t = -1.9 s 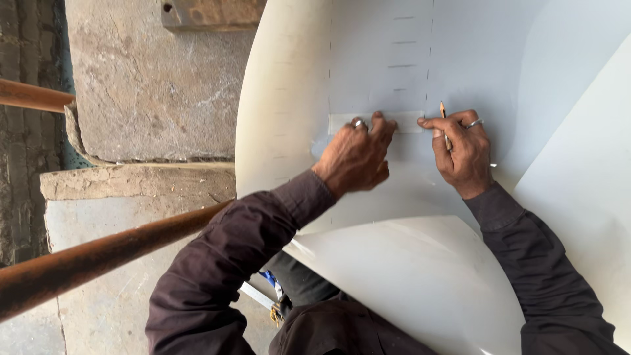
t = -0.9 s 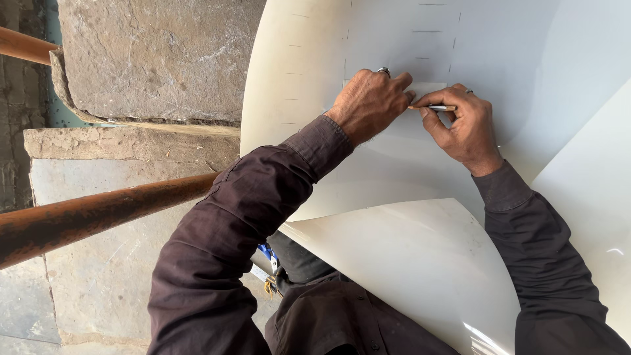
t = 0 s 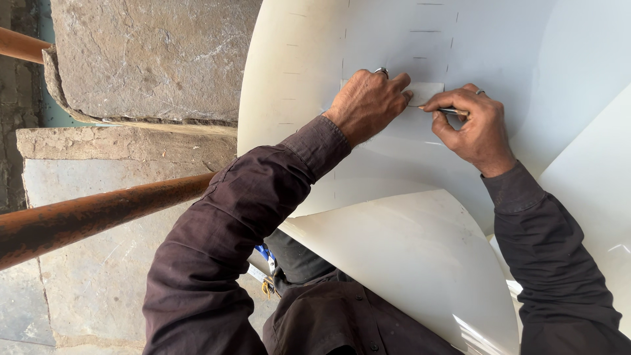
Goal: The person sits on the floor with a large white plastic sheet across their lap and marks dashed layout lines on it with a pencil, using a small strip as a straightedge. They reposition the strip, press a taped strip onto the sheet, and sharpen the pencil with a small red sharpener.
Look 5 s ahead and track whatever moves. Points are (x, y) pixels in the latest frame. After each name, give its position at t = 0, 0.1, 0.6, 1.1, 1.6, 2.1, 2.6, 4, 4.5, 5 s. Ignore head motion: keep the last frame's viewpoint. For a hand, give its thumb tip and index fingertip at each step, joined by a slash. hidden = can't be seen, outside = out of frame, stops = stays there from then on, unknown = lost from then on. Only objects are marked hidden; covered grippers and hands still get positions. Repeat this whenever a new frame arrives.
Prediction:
short black pencil: (447, 109) (449, 110) (435, 107) (463, 103) (474, 104) (461, 102) (437, 94) hidden hidden hidden
small translucent plastic strip: (406, 94) (407, 94) (410, 92) (407, 94) (408, 93) (407, 93) (410, 93) (348, 208) stops
left hand: (390, 98)/(394, 96) (391, 99)/(395, 96) (390, 101)/(395, 97) (393, 100)/(398, 95) (392, 102)/(403, 95) (394, 102)/(401, 94) (394, 101)/(397, 98) (224, 248)/(218, 239) (243, 272)/(241, 273) (252, 260)/(248, 258)
right hand: (437, 114)/(430, 111) (440, 114)/(434, 111) (422, 111)/(417, 108) (457, 106)/(450, 102) (484, 91)/(462, 107) (456, 97)/(446, 95) (423, 92)/(431, 87) (448, 180)/(441, 183) unknown

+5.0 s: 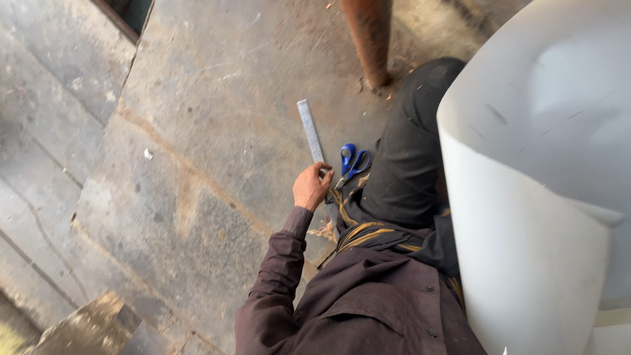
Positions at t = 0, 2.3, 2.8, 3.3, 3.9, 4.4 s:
small red pencil sharpener: hidden hidden hidden hidden (455, 192) (480, 200)
left hand: (334, 170)/(330, 165) (306, 240)/(297, 237) (308, 186)/(300, 179) (472, 164)/(484, 132) (444, 201)/(467, 177) (472, 213)/(493, 192)

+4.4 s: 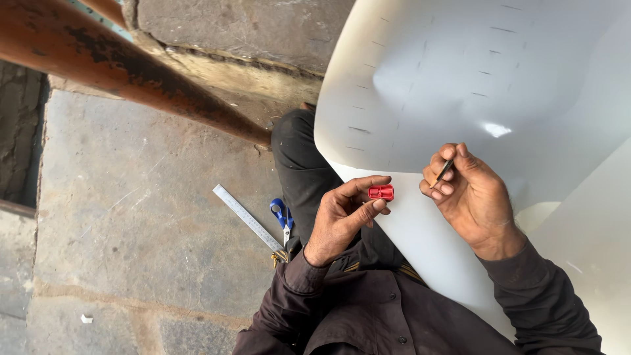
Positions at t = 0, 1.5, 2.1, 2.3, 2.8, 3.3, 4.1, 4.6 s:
short black pencil: (443, 172) hidden (390, 90) (410, 115) (416, 158) (403, 178) (413, 188) (418, 183)
small red pencil sharpener: (381, 192) (331, 177) (316, 160) (347, 155) (372, 173) (382, 183) (392, 191) (388, 189)
left hand: (380, 205)/(386, 181) (328, 183)/(331, 170) (317, 172)/(320, 149) (345, 170)/(349, 142) (374, 189)/(377, 158) (386, 200)/(383, 162) (399, 208)/(398, 177) (392, 201)/(392, 173)
right hand: (463, 144)/(450, 162) outside (392, 95)/(384, 90) (416, 118)/(404, 116) (414, 169)/(410, 158) (411, 183)/(406, 171) (421, 192)/(418, 170) (420, 200)/(414, 175)

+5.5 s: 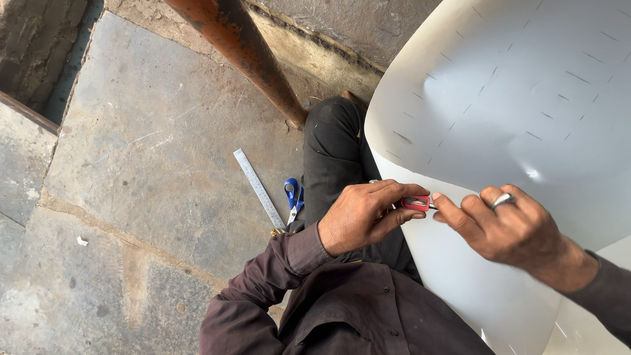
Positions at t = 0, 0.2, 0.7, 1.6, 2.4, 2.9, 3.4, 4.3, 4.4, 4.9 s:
short black pencil: (435, 207) (437, 208) (441, 209) (436, 208) (429, 205) (434, 207) (429, 204) (432, 212) (432, 213) (415, 219)
small red pencil sharpener: (416, 203) (418, 206) (416, 205) (416, 204) (411, 202) (415, 202) (410, 201) (382, 199) (385, 202) (397, 213)
left hand: (420, 219)/(426, 192) (420, 221)/(428, 193) (418, 220)/(426, 194) (416, 218)/(423, 192) (411, 215)/(418, 189) (414, 216)/(421, 190) (407, 214)/(415, 189) (382, 210)/(390, 192) (386, 212)/(395, 196) (399, 227)/(407, 206)
right hand: (448, 212)/(446, 193) (437, 213)/(445, 198) (444, 215)/(449, 194) (436, 213)/(448, 201) (434, 210)/(434, 210) (434, 213)/(445, 199) (430, 209)/(437, 200) (428, 222)/(432, 211) (427, 221)/(432, 209) (437, 214)/(421, 207)

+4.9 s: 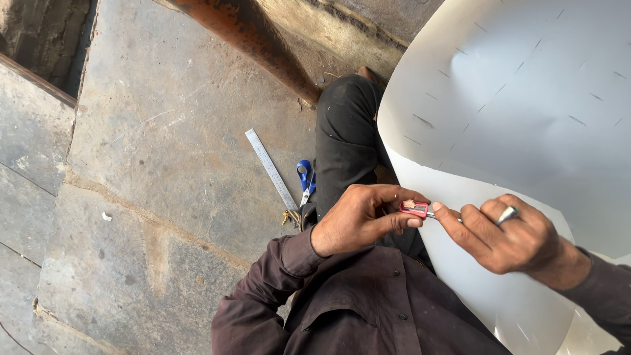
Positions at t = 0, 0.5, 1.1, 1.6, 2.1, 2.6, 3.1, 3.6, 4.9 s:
small red pencil sharpener: (414, 209) (417, 213) (416, 212) (414, 210) (421, 217) (419, 217) (418, 216) (386, 198) (331, 184)
left hand: (415, 225)/(425, 201) (417, 226)/(428, 197) (417, 227)/(425, 201) (416, 226)/(425, 200) (416, 227)/(426, 202) (416, 228)/(427, 202) (418, 229)/(427, 201) (369, 191)/(386, 176) (338, 189)/(335, 174)
right hand: (459, 210)/(441, 203) (437, 225)/(442, 208) (440, 221)/(453, 200) (443, 226)/(450, 210) (441, 224)/(448, 225) (442, 226)/(451, 217) (434, 227)/(454, 211) (458, 207)/(466, 244) (514, 229)/(508, 222)

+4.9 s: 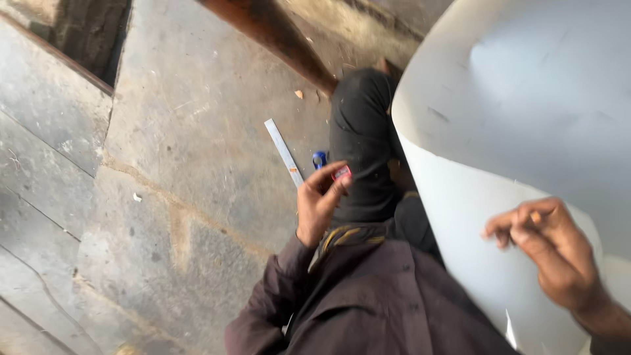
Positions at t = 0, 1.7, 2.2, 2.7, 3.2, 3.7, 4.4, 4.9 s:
small translucent plastic strip: hidden hidden hidden hidden (598, 213) (560, 212) outside outside
large white plastic sheet: (523, 148) (523, 148) (523, 148) (523, 148) (562, 163) (514, 193) (534, 169) (580, 129)
left hand: (348, 178)/(345, 163) (434, 294)/(457, 278) (439, 311)/(492, 269) (494, 354)/(476, 346) (495, 239)/(520, 172) (364, 248)/(382, 255) (399, 85)/(393, 56) outside

